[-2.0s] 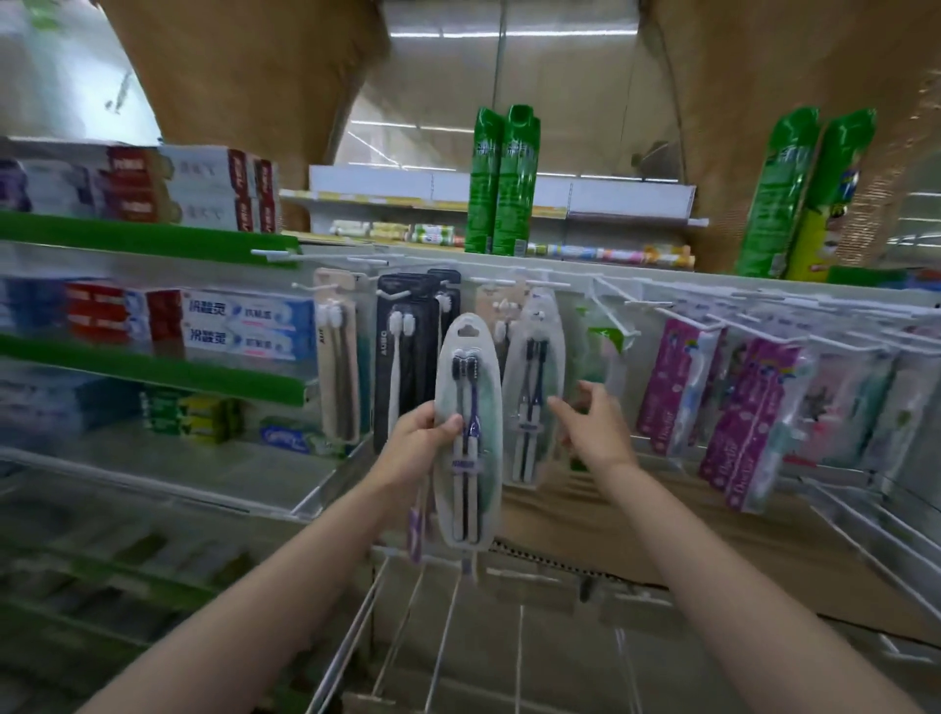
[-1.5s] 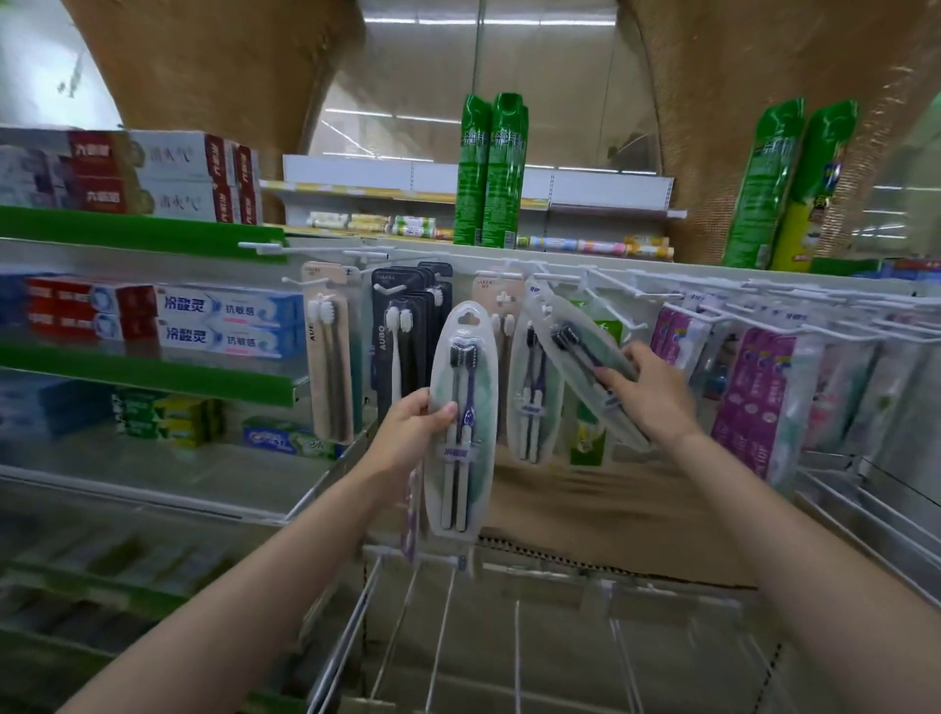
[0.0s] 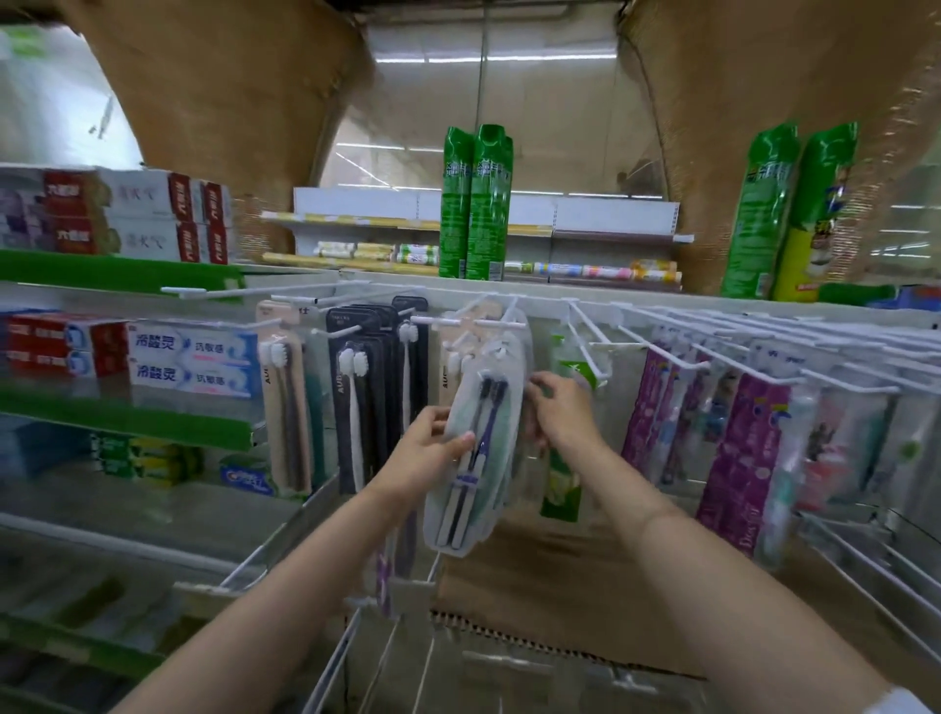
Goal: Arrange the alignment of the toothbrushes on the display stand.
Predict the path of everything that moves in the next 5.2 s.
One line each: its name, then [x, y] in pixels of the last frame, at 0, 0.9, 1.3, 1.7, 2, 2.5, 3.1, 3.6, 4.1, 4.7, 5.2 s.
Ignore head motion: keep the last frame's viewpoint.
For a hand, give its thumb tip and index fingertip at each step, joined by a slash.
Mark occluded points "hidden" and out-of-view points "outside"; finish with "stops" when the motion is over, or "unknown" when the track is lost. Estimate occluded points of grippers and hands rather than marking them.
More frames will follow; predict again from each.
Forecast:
clear oval twin toothbrush pack: [476, 446] [511, 439] [488, 438] [499, 436] stops
clear oval twin toothbrush pack: [516, 386] [557, 347] hidden hidden hidden hidden hidden hidden hidden hidden hidden
purple toothbrush pack: hidden hidden [533, 423] [607, 502] [689, 505] [690, 450] [653, 414] stops
beige twin toothbrush pack: [285, 397] [285, 397] [285, 397] [285, 397] [285, 397] [285, 397] [285, 397] [285, 397] [287, 395] [239, 414] [269, 431]
left hand: [476, 430]/[468, 414] [515, 413]/[481, 384] [489, 418]/[466, 397] [568, 451]/[571, 442] [622, 473]/[628, 463] [628, 469]/[634, 459] [501, 448]/[508, 446] [393, 458]/[398, 454] [272, 390]/[261, 385] [224, 388]/[226, 393] [218, 412]/[229, 412]
right hand: [521, 380]/[520, 380] [518, 384]/[514, 393] [565, 402]/[566, 422] [632, 449]/[642, 473] [740, 465]/[756, 486] [736, 403]/[741, 424] [608, 428]/[629, 461] [413, 451]/[415, 482] [341, 425]/[339, 442] [248, 411]/[262, 415] [290, 443]/[299, 455]

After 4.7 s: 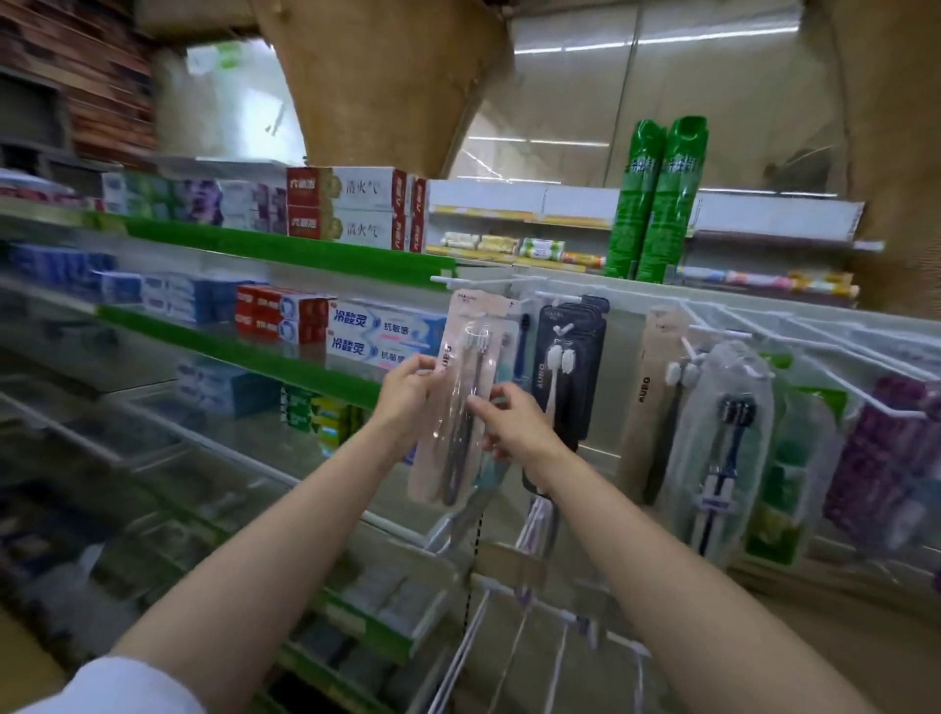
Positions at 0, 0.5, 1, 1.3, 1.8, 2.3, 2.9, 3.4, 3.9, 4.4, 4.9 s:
beige twin toothbrush pack: [460, 397] [498, 418] [629, 432] [638, 424] [646, 413] [656, 411] stops
teal and white twin toothbrush pack: [507, 361] [507, 361] [507, 361] [487, 388] [478, 403] [820, 590] outside outside outside outside outside
left hand: [444, 370]/[449, 376] [433, 391]/[446, 394] [495, 400]/[501, 400] [476, 366]/[449, 354] [445, 366]/[455, 383] [641, 459]/[668, 487] outside outside outside outside outside
right hand: [466, 396]/[476, 401] [508, 432]/[514, 445] [642, 438]/[639, 451] [651, 427]/[645, 437] [612, 459]/[608, 475] [737, 569]/[753, 606] outside outside outside outside outside

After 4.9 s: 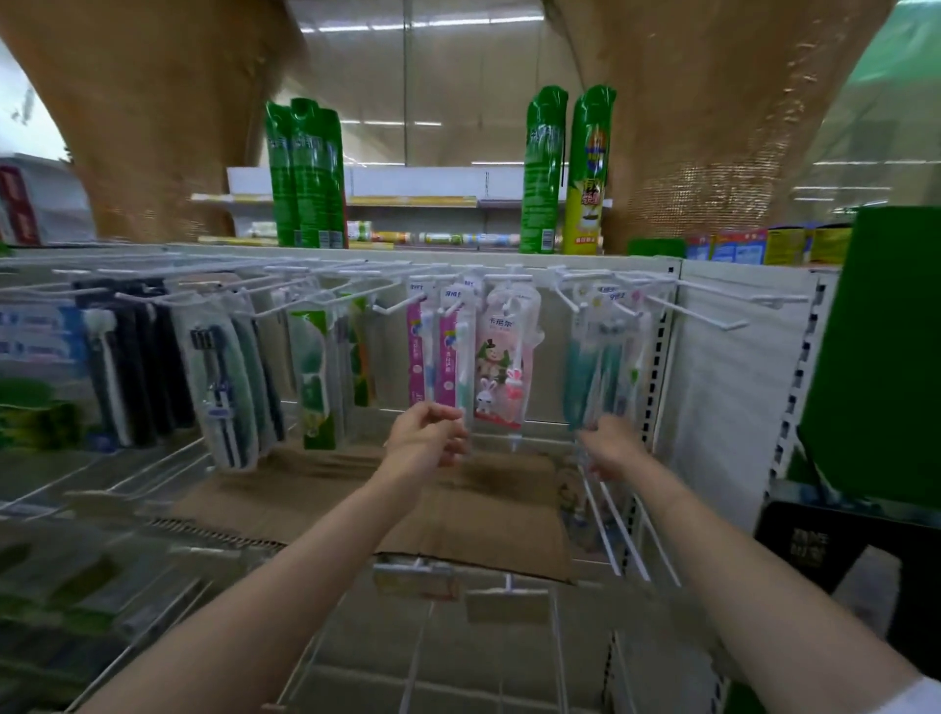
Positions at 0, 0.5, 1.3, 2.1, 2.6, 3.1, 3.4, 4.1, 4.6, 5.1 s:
clear oval twin toothbrush pack: [219, 386] [219, 386] [219, 386] [188, 380] [196, 371] [178, 377] [85, 367] stops
beige twin toothbrush pack: [197, 352] [197, 352] [197, 352] [197, 352] [197, 352] [197, 352] [197, 352] [125, 353] [73, 337] outside
black twin toothbrush pack: [118, 368] [118, 368] [118, 368] [118, 368] [118, 368] [118, 368] [107, 349] [118, 358] [91, 354] [78, 356]
left hand: [458, 421]/[462, 417] [348, 423]/[351, 418] [196, 399]/[193, 402] [174, 400]/[186, 392] [168, 390]/[177, 383] [136, 395]/[136, 398] [88, 358]/[72, 371] [110, 373]/[111, 365] [104, 365]/[101, 355] [109, 373]/[108, 362]
right hand: [580, 431]/[583, 442] [425, 442]/[427, 445] [273, 429]/[287, 425] [205, 408]/[241, 398] [238, 401]/[275, 385] [245, 404]/[276, 425] [178, 439]/[189, 462] [179, 401]/[229, 369] [184, 400]/[227, 392] [174, 404]/[196, 395]

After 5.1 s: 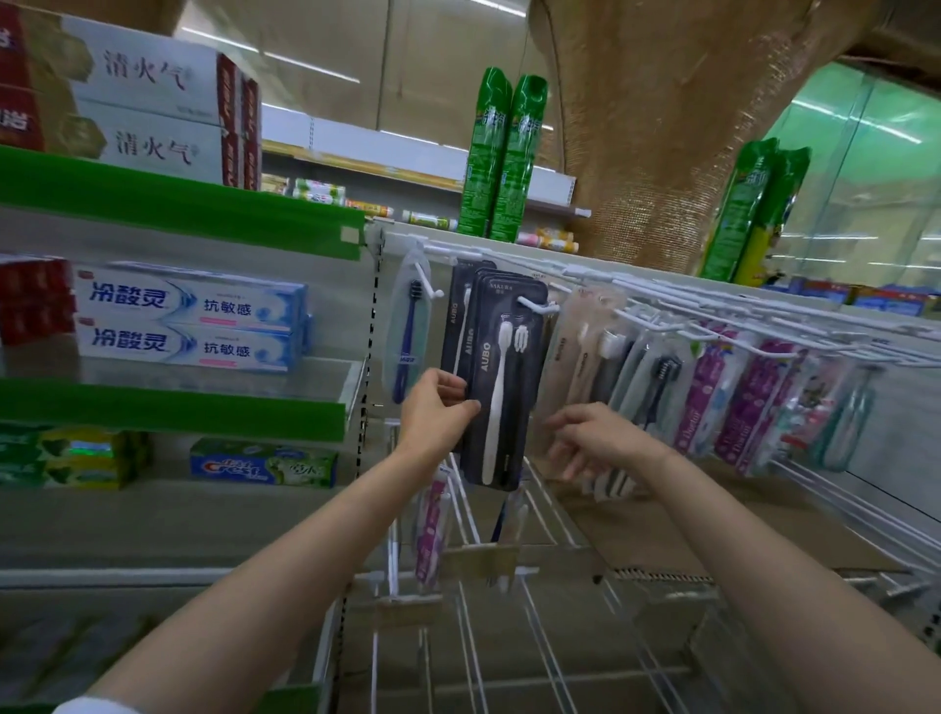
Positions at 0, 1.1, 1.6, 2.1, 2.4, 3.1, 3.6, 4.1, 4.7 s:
black twin toothbrush pack: [501, 380] [543, 380] [532, 381] [501, 382] [519, 356] [519, 356] [519, 356] [503, 365] [513, 375]
black twin toothbrush pack: [462, 321] [480, 367] [473, 355] [477, 327] [477, 327] [477, 327] [477, 327] [466, 359] [477, 349]
single blue toothbrush pack: [409, 327] [409, 327] [409, 327] [409, 327] [411, 329] [410, 326] [411, 338] [426, 329] [448, 316]
left hand: [477, 396]/[465, 381] [472, 406]/[470, 373] [505, 449]/[508, 401] [395, 373]/[393, 366] [394, 352]/[387, 342] [403, 318]/[383, 317] [398, 306]/[391, 312] [414, 345]/[411, 344] [433, 374]/[436, 370]
right hand: [559, 434]/[542, 419] [559, 396]/[562, 404] [552, 396]/[550, 403] [520, 397]/[539, 392] [442, 397]/[425, 367] [461, 429]/[437, 431] [522, 387]/[526, 383] [491, 382]/[507, 373] [501, 395]/[510, 395]

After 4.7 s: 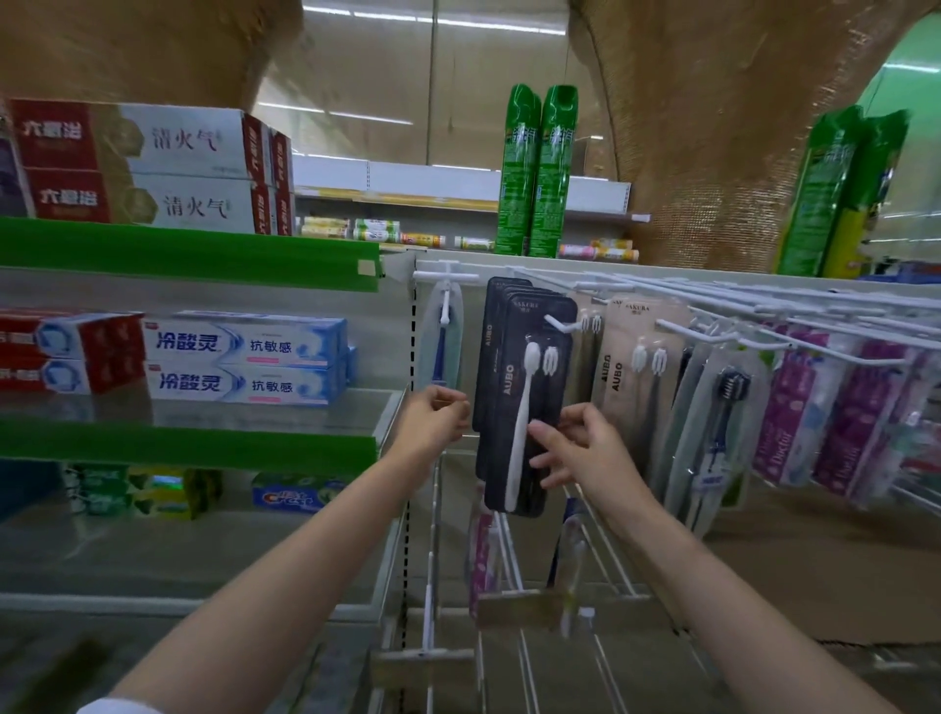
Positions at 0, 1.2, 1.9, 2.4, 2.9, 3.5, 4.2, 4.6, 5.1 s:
beige twin toothbrush pack: [640, 386] [640, 386] [640, 386] [640, 386] [668, 399] [657, 380] [613, 390] [596, 368] [589, 366]
black twin toothbrush pack: [526, 403] [506, 360] stops
beige twin toothbrush pack: [601, 372] [601, 372] [601, 372] [601, 372] [630, 361] [634, 349] hidden hidden hidden
left hand: [464, 402]/[466, 397] [464, 388]/[468, 382] [474, 389]/[478, 384] [557, 411]/[554, 398] [645, 429]/[646, 408] [645, 412]/[648, 409] [559, 413]/[571, 399] [560, 403]/[573, 393] [549, 401]/[561, 393]
right hand: [533, 422]/[545, 421] [515, 365]/[520, 370] [516, 369]/[527, 375] [625, 402]/[622, 400] [658, 419]/[659, 424] [648, 409]/[634, 412] [624, 389]/[618, 406] [607, 370]/[607, 379] [595, 365]/[623, 374]

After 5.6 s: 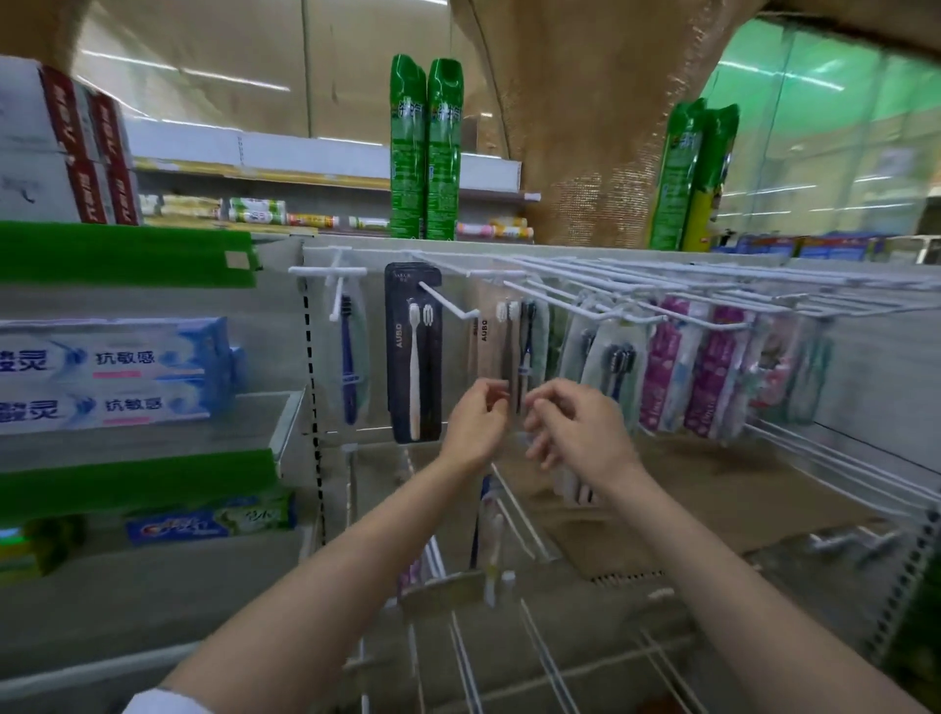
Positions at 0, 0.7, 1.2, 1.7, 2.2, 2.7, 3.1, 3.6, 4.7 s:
clear oval twin toothbrush pack: [613, 383] [629, 414] [602, 411] [559, 380] [543, 365] stops
green toothbrush pack: [616, 373] [616, 373] [616, 373] [616, 373] [616, 373] [616, 373] [616, 373] [659, 386] [577, 362]
left hand: [508, 400]/[512, 386] [593, 446]/[603, 382] [564, 400]/[553, 382] [528, 392]/[522, 373] [526, 391]/[521, 374] [552, 411]/[543, 401] [612, 424]/[605, 401] [678, 423]/[650, 377] [595, 389]/[588, 375]
right hand: [538, 399]/[525, 407] [630, 408]/[646, 421] [605, 395]/[614, 422] [562, 358]/[563, 382] [544, 349]/[553, 360] [558, 423]/[554, 439] [648, 394]/[651, 382] [675, 377]/[675, 389] [582, 357]/[587, 378]

